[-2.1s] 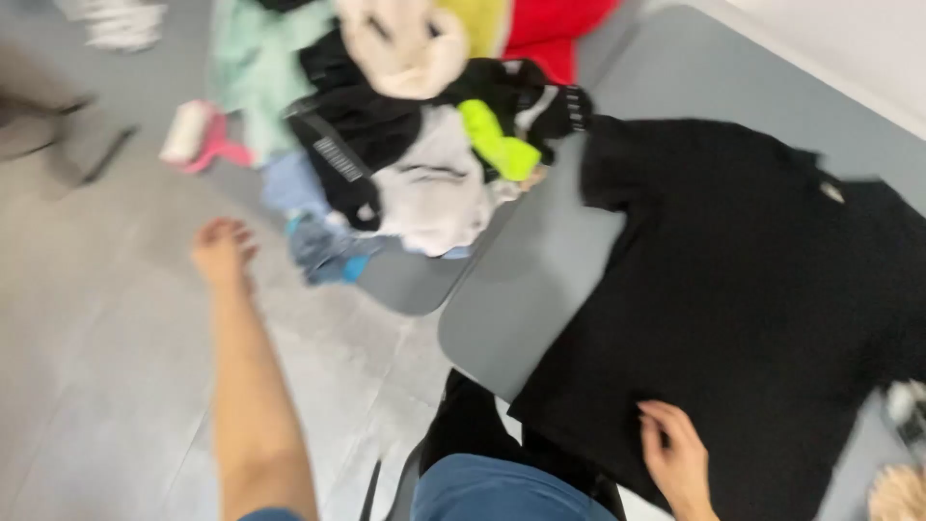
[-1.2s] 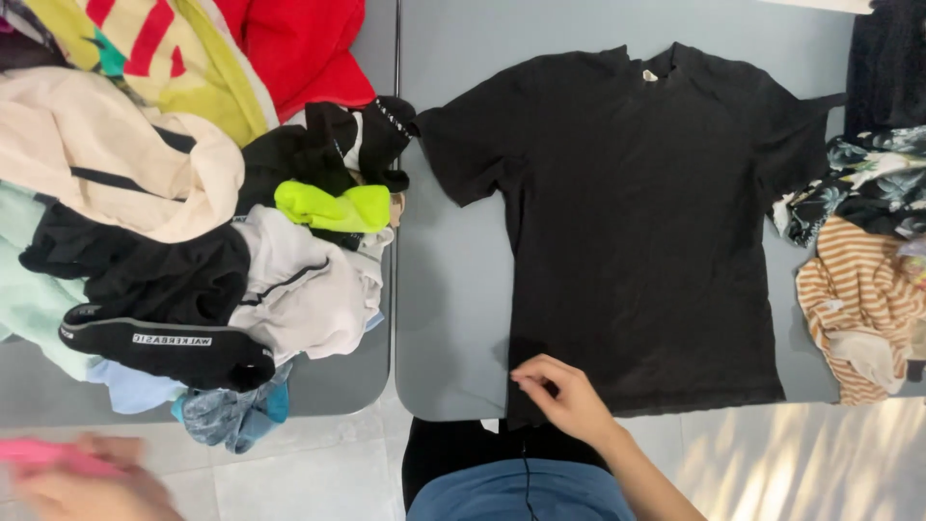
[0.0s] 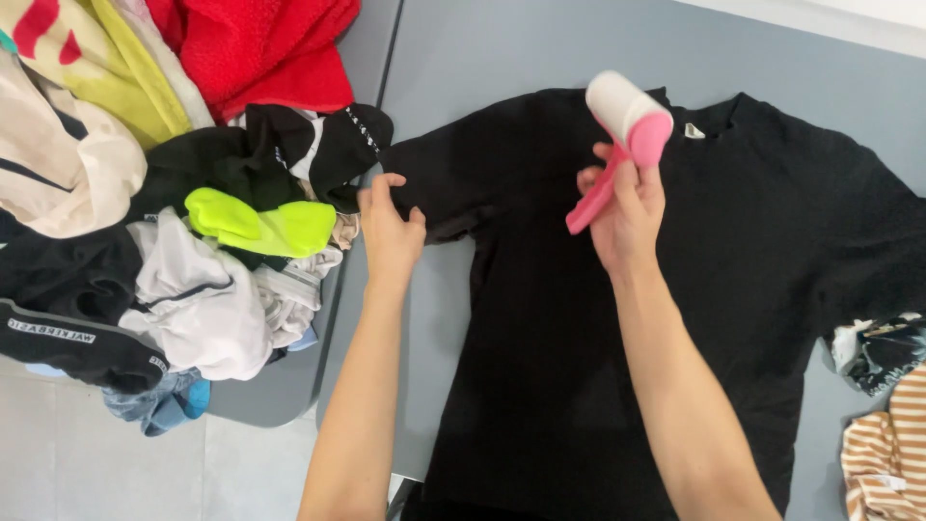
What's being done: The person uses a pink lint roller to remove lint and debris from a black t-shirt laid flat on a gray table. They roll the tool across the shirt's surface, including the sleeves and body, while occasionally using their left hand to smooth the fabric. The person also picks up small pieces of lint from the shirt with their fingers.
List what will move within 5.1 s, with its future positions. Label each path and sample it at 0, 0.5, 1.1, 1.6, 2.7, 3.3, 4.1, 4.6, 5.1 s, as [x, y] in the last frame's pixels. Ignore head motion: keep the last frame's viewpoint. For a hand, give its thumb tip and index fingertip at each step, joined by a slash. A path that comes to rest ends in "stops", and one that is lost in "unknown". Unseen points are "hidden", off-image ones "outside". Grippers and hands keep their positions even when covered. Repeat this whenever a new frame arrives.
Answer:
pink lint roller: [627, 133] [551, 61] [412, 174] [571, 132] [651, 154] [576, 146] [703, 157] [557, 221] [707, 258]
left hand: [413, 215]/[399, 183] [452, 213]/[419, 140] [436, 248]/[385, 157] [437, 244]/[387, 157] [528, 204]/[515, 118] [525, 220]/[522, 151] [545, 185]/[552, 120] [505, 252]/[519, 172] [503, 248]/[528, 181]
right hand: [623, 158]/[628, 135] [555, 89]/[557, 83] [443, 178]/[433, 166] [603, 138]/[592, 112] [677, 170]/[676, 145] [601, 163]/[600, 140] [724, 179]/[734, 161] [574, 235]/[574, 221] [725, 279]/[727, 257]

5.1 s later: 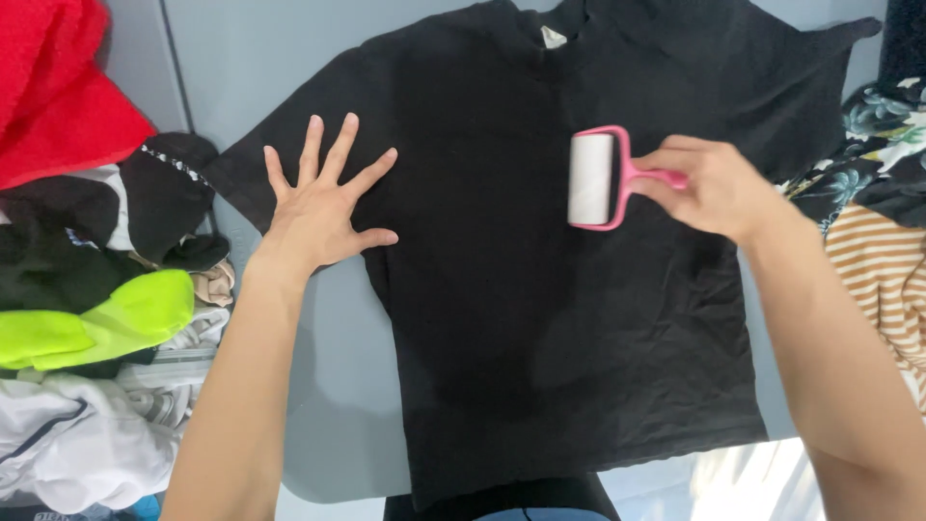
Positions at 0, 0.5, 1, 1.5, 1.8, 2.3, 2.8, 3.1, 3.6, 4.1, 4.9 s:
pink lint roller: [605, 178] [440, 172] [580, 147] [509, 246] [411, 266] [598, 243] [458, 335] [473, 330] [641, 319] [497, 326] [698, 318]
left hand: [394, 238]/[393, 153] [395, 241]/[384, 145] [392, 241]/[384, 144] [409, 300]/[389, 219] [398, 305]/[378, 210] [408, 306]/[378, 207] [410, 373]/[391, 287] [411, 370]/[390, 285] [409, 368]/[388, 284] [422, 390]/[408, 319] [533, 331]/[527, 303]
right hand: [632, 192]/[629, 165] [467, 174]/[466, 167] [606, 157]/[607, 137] [539, 265]/[538, 248] [439, 276]/[428, 256] [630, 251]/[619, 240] [490, 349]/[484, 336] [502, 341]/[496, 328] [675, 333]/[664, 323] [526, 338]/[518, 316] [724, 344]/[709, 330]

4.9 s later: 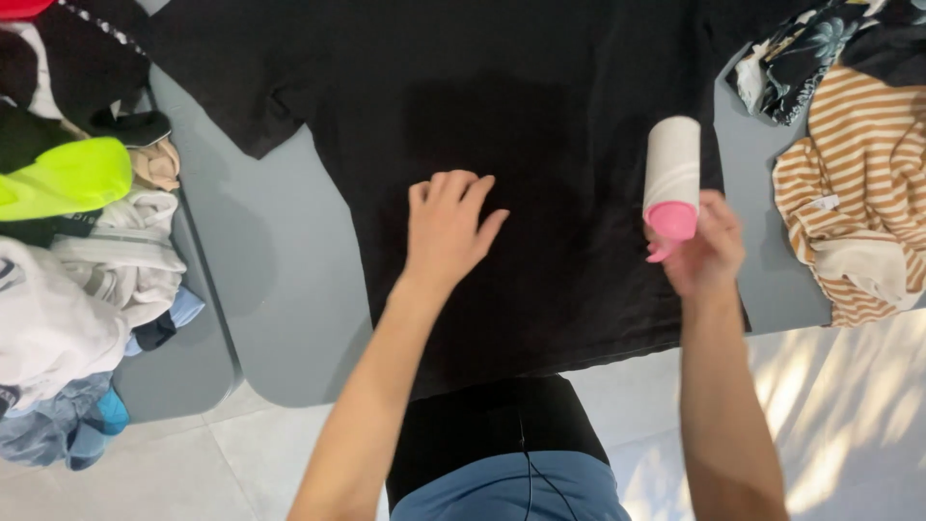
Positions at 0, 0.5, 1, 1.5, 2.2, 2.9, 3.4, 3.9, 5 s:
pink lint roller: [671, 188] [662, 224] [680, 220] [712, 213] [691, 180] [717, 189] [746, 424] [715, 359] [512, 262]
left hand: [499, 214]/[491, 183] [490, 162]/[484, 163] [485, 158]/[481, 164] [498, 158]/[495, 161] [412, 252]/[417, 264] unknown
right hand: [698, 211]/[683, 202] [674, 244]/[666, 244] [685, 244]/[670, 241] [659, 246]/[662, 228] [642, 212]/[662, 220] [664, 210]/[693, 235] [719, 440]/[725, 434] [707, 388]/[707, 387] [529, 265]/[534, 255]

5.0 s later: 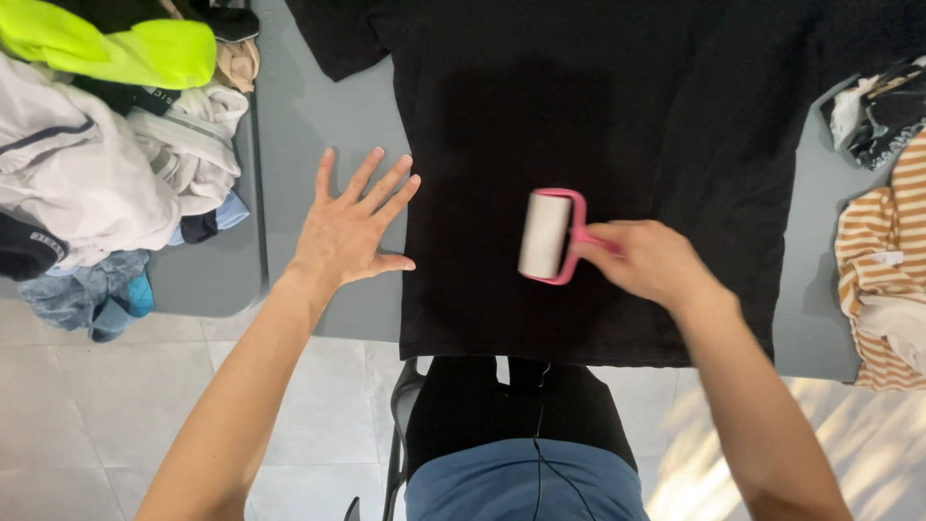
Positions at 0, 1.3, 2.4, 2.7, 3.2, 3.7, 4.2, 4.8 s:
pink lint roller: [557, 237] [609, 249] [579, 269] [576, 273] [582, 274] [585, 279] [585, 284] [569, 264]
left hand: [416, 264]/[420, 178] [411, 286]/[413, 197] [457, 231]/[449, 236] [425, 210]/[421, 220] [452, 212]/[446, 219] [409, 179]/[406, 193] [425, 181]/[422, 191] [310, 444]/[312, 388]
right hand: [574, 244]/[579, 237] [637, 265]/[638, 255] [603, 293]/[599, 282] [599, 298]/[596, 285] [604, 299]/[600, 288] [606, 305]/[605, 294] [607, 309]/[605, 298] [598, 286]/[593, 283]

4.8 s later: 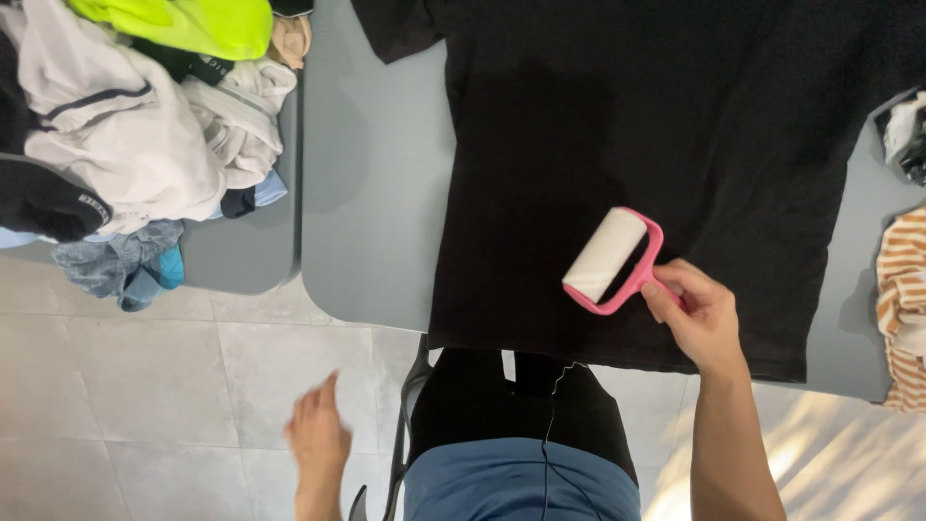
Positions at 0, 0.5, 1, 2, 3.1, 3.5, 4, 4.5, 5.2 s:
pink lint roller: [615, 262] [485, 148] [527, 106] outside [765, 11] [565, 142] [585, 184] [516, 152] [551, 160]
black t-shirt: [648, 137] [648, 137] [648, 137] [648, 137] [650, 109] [660, 118] stops
left hand: [328, 427]/[333, 372] [472, 317]/[471, 289] [477, 322]/[472, 290] [476, 320]/[474, 288] [510, 76]/[531, 41] [475, 222]/[485, 136] [458, 243]/[453, 139] [461, 243]/[453, 137] [484, 271]/[499, 239]
right hand: [644, 285]/[638, 282] [511, 157]/[514, 146] [551, 121]/[557, 109] outside [753, 7]/[741, 10] [592, 164]/[594, 142] [611, 200]/[612, 186] [538, 169]/[541, 157] [582, 181]/[582, 167]

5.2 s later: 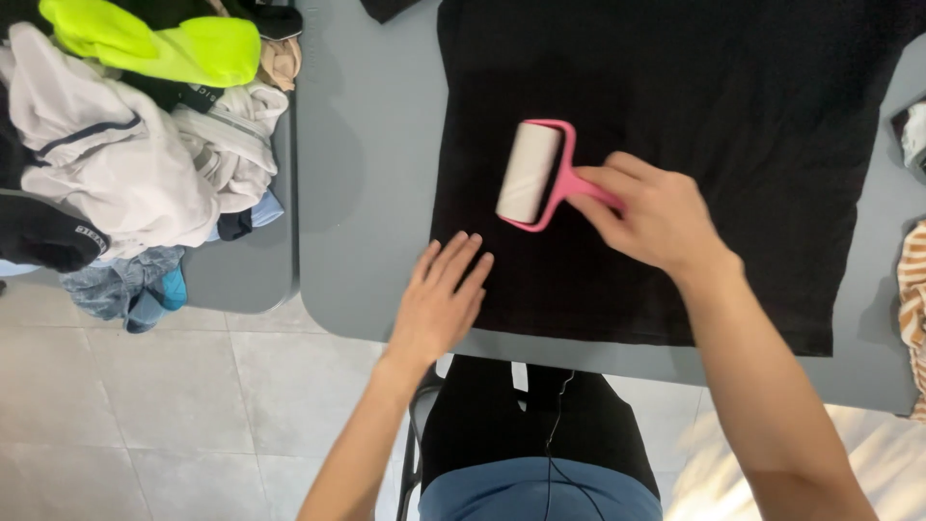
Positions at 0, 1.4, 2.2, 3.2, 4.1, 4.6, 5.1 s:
pink lint roller: [541, 175] [617, 178] [612, 180] [478, 260] [459, 297] [651, 327] [741, 323]
left hand: [480, 287]/[493, 255] [487, 147]/[478, 160] [493, 150]/[484, 154] [454, 305]/[449, 227] [424, 320]/[445, 230] [434, 324]/[442, 231] [454, 257]/[453, 218]
right hand: [574, 195]/[574, 181] [645, 208]/[637, 190] [642, 209]/[633, 191] [511, 274]/[507, 257] [486, 317]/[482, 296] [683, 351]/[679, 336] [782, 362]/[780, 347]

